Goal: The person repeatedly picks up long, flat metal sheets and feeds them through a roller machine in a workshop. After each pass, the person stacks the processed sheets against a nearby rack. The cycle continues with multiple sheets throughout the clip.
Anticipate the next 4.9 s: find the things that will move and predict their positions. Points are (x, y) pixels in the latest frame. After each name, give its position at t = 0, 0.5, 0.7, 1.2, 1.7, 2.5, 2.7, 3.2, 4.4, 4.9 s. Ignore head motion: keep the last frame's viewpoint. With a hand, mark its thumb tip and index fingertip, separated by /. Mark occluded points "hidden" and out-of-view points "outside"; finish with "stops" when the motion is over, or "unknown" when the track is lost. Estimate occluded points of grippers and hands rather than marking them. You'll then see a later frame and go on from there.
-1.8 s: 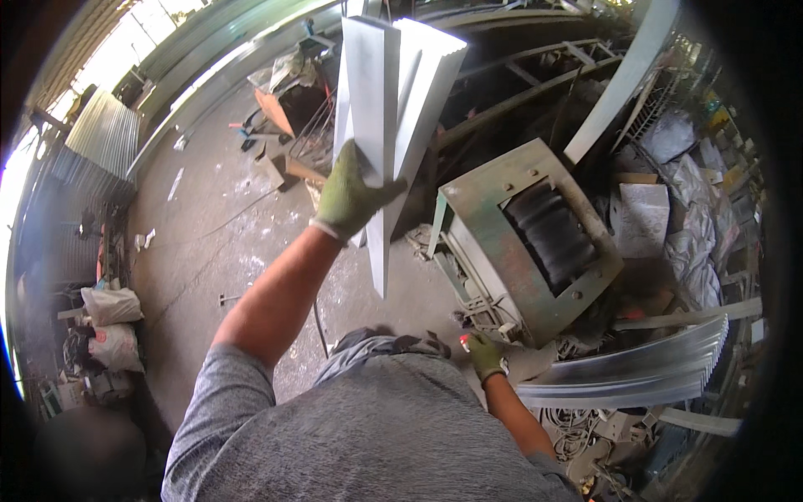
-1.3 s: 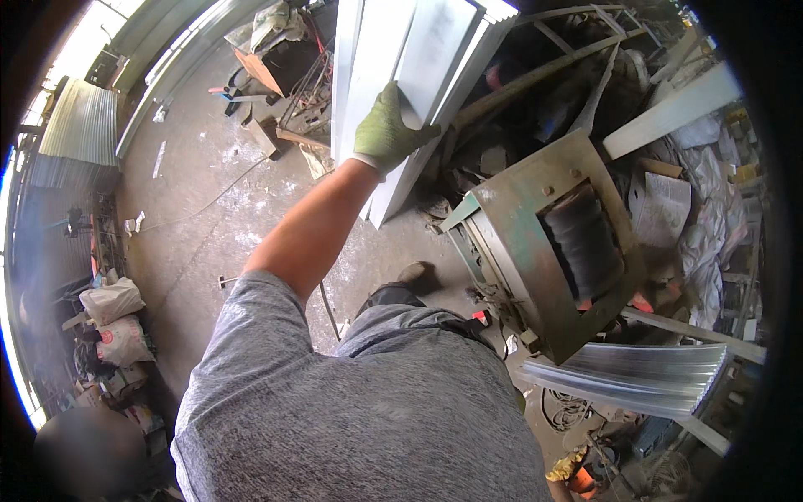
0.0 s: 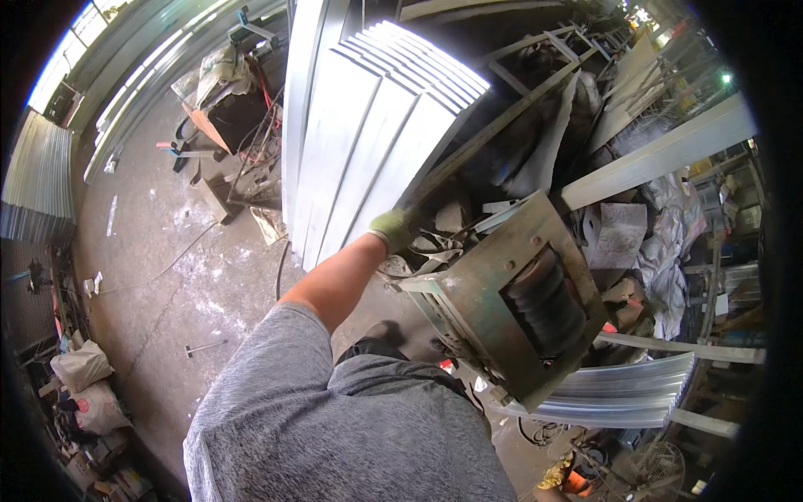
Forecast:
long flat silver metal bar: (399, 182) (381, 200) hidden hidden hidden hidden hidden hidden hidden hidden
long flat silver metal bar: hidden hidden hidden (591, 411) (601, 409) (569, 468) (545, 457) (466, 397) (470, 354) (432, 370)
left hand: (422, 225)/(420, 214) (374, 248)/(373, 236) (330, 314)/(326, 305) (294, 361)/(280, 343) (284, 366)/(271, 350) (391, 411)/(397, 378) (382, 416)/(394, 385) (362, 418)/(365, 405) (348, 448)/(347, 437) (290, 459)/(291, 449)
right hand: (461, 415)/(460, 413) (460, 424)/(462, 422) (487, 421)/(492, 424) (600, 403)/(608, 420) (624, 396)/(628, 407) (620, 479)/(627, 470) (622, 474)/(628, 456) (520, 401)/(515, 374) (505, 319)/(502, 321) (429, 370)/(441, 362)

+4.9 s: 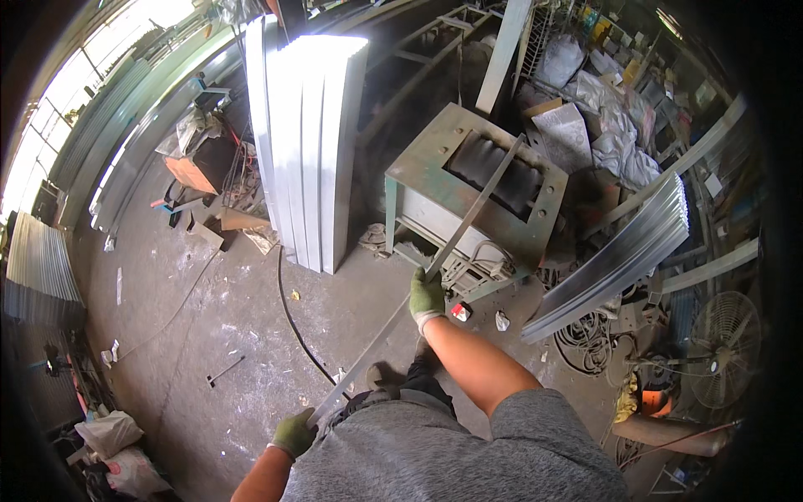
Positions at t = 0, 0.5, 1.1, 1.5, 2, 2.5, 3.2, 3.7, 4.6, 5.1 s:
long flat silver metal bar: (427, 276) (410, 296) (473, 186) (504, 137) (498, 162) (453, 233) (439, 265) (466, 229) (451, 271) (424, 315)
left hand: (315, 425)/(315, 414) (304, 439)/(301, 429) (417, 277)/(409, 277) (458, 203)/(455, 202) (440, 247)/(433, 245) (361, 366)/(356, 364) (342, 411)/(335, 398) (398, 329)/(384, 341) (359, 381)/(355, 390) (316, 433)/(320, 437)
right hand: (419, 266)/(432, 266) (391, 298)/(417, 297) (466, 318)/(467, 315) (518, 399)/(519, 405) (488, 346)/(484, 354) (447, 294)/(440, 299) (446, 237)/(471, 223) (473, 179)/(480, 174) (449, 239)/(459, 224) (399, 313)/(414, 294)

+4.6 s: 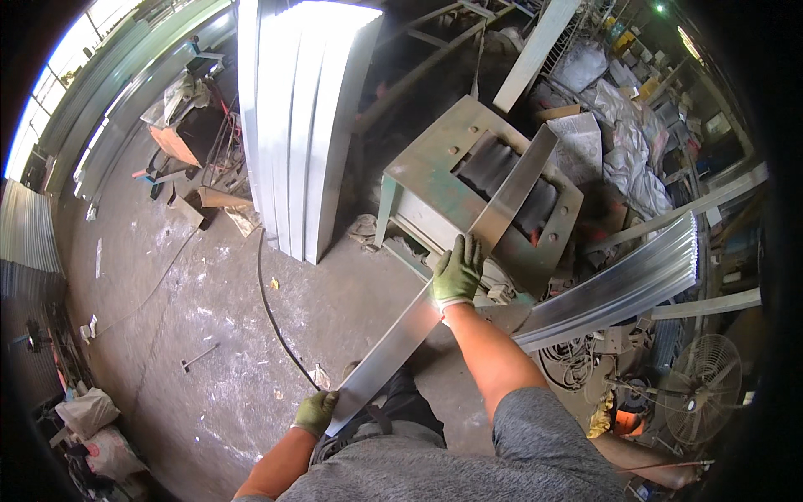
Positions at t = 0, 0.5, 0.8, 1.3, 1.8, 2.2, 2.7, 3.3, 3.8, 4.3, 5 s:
long flat silver metal bar: (445, 286) (409, 329) (413, 320) (482, 228) (527, 166) (514, 184) (528, 169) (504, 212) (525, 172) (502, 202) (456, 276)
left hand: (336, 394)/(332, 400) (290, 438)/(293, 440) (289, 437)/(288, 439) (399, 332)/(379, 333) (479, 231)/(457, 231) (452, 268)/(434, 271) (500, 228)/(484, 231) (447, 306)/(426, 305) (494, 231)/(469, 234) (436, 304)/(412, 314) (360, 388)/(350, 391)
right hand: (447, 252)/(461, 236) (385, 328)/(403, 308) (377, 334)/(398, 311) (438, 263)/(451, 243) (492, 209)/(498, 198) (481, 214)/(486, 202) (505, 181)/(510, 177) (460, 258)/(469, 242) (500, 192)/(505, 184) (484, 201)/(489, 194) (415, 294)/(420, 284)

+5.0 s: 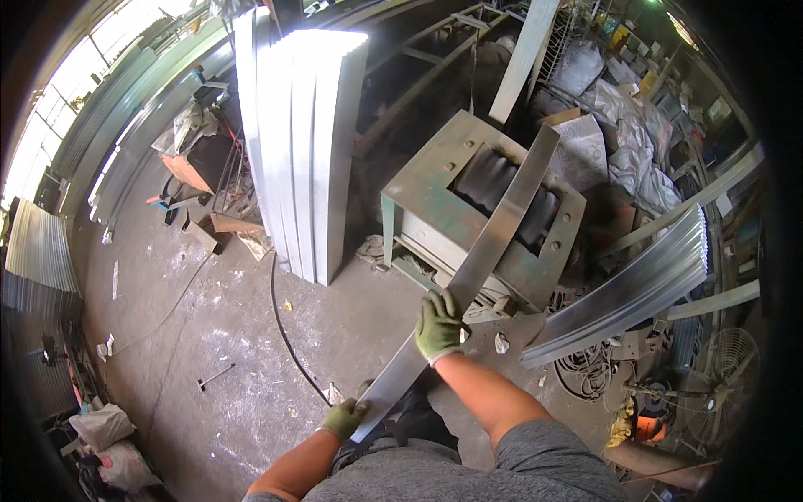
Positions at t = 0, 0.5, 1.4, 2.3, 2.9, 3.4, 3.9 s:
long flat silver metal bar: (460, 291) (420, 334) (450, 284) (433, 284) (517, 163) (523, 154) (472, 246)
left hand: (369, 404)/(360, 408) (311, 447)/(309, 450) (339, 427)/(343, 408) (321, 425)/(316, 414) (459, 247)/(445, 246) (461, 233)/(454, 232) (365, 388)/(359, 385)
right hand: (420, 311)/(424, 301) (362, 397)/(360, 380) (388, 318)/(403, 329) (362, 339)/(371, 333) (497, 407)/(500, 405) (501, 385)/(501, 385) (487, 305)/(501, 289)

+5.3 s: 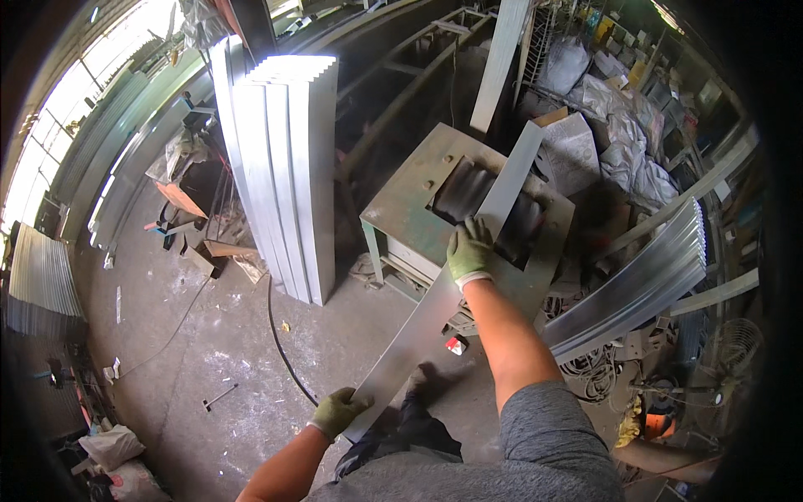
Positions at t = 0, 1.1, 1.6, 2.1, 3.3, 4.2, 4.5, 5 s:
long flat silver metal bar: (458, 270) (432, 328) (411, 363) (430, 328) (504, 197) (494, 220) (478, 246) (499, 199)
left hand: (371, 401)/(361, 398) (345, 443)/(340, 446) (314, 477)/(310, 479) (332, 453)/(325, 455) (460, 280)/(448, 283) (453, 302)/(436, 309) (424, 344)/(409, 346) (458, 278)/(459, 271)
right hand: (454, 233)/(460, 225) (419, 310)/(423, 298) (376, 376)/(382, 361) (402, 334)/(412, 312) (479, 244)/(483, 235) (471, 253)/(478, 240) (446, 292)/(454, 277) (480, 223)/(485, 214)

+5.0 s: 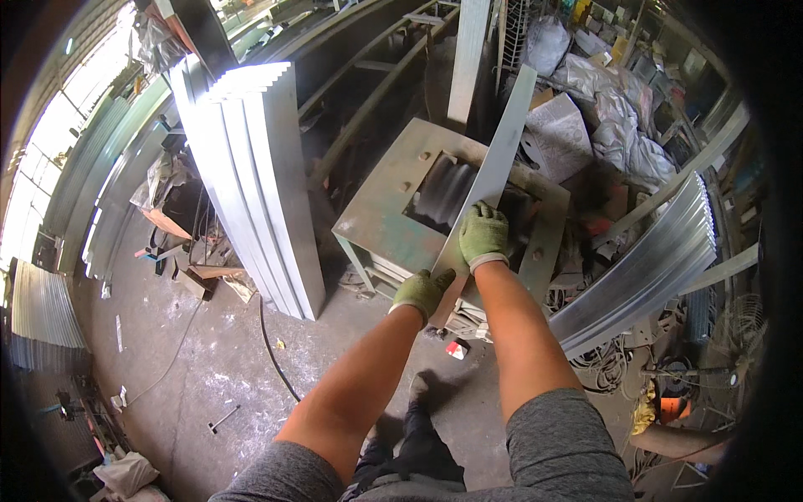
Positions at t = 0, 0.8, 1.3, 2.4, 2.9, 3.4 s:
long flat silver metal bar: (486, 195) (460, 252) (433, 324) (484, 225) (279, 333) (383, 377)
left hand: (448, 284)/(448, 277) (397, 388)/(380, 393) (358, 449)/(348, 451) (342, 416)/(329, 394) (172, 410)/(115, 404) (266, 474)/(254, 456)
right hand: (466, 223)/(472, 212) (424, 271)/(426, 259) (381, 362)/(384, 353) (396, 346)/(404, 314) (409, 386)/(416, 368) (407, 372)/(397, 366)

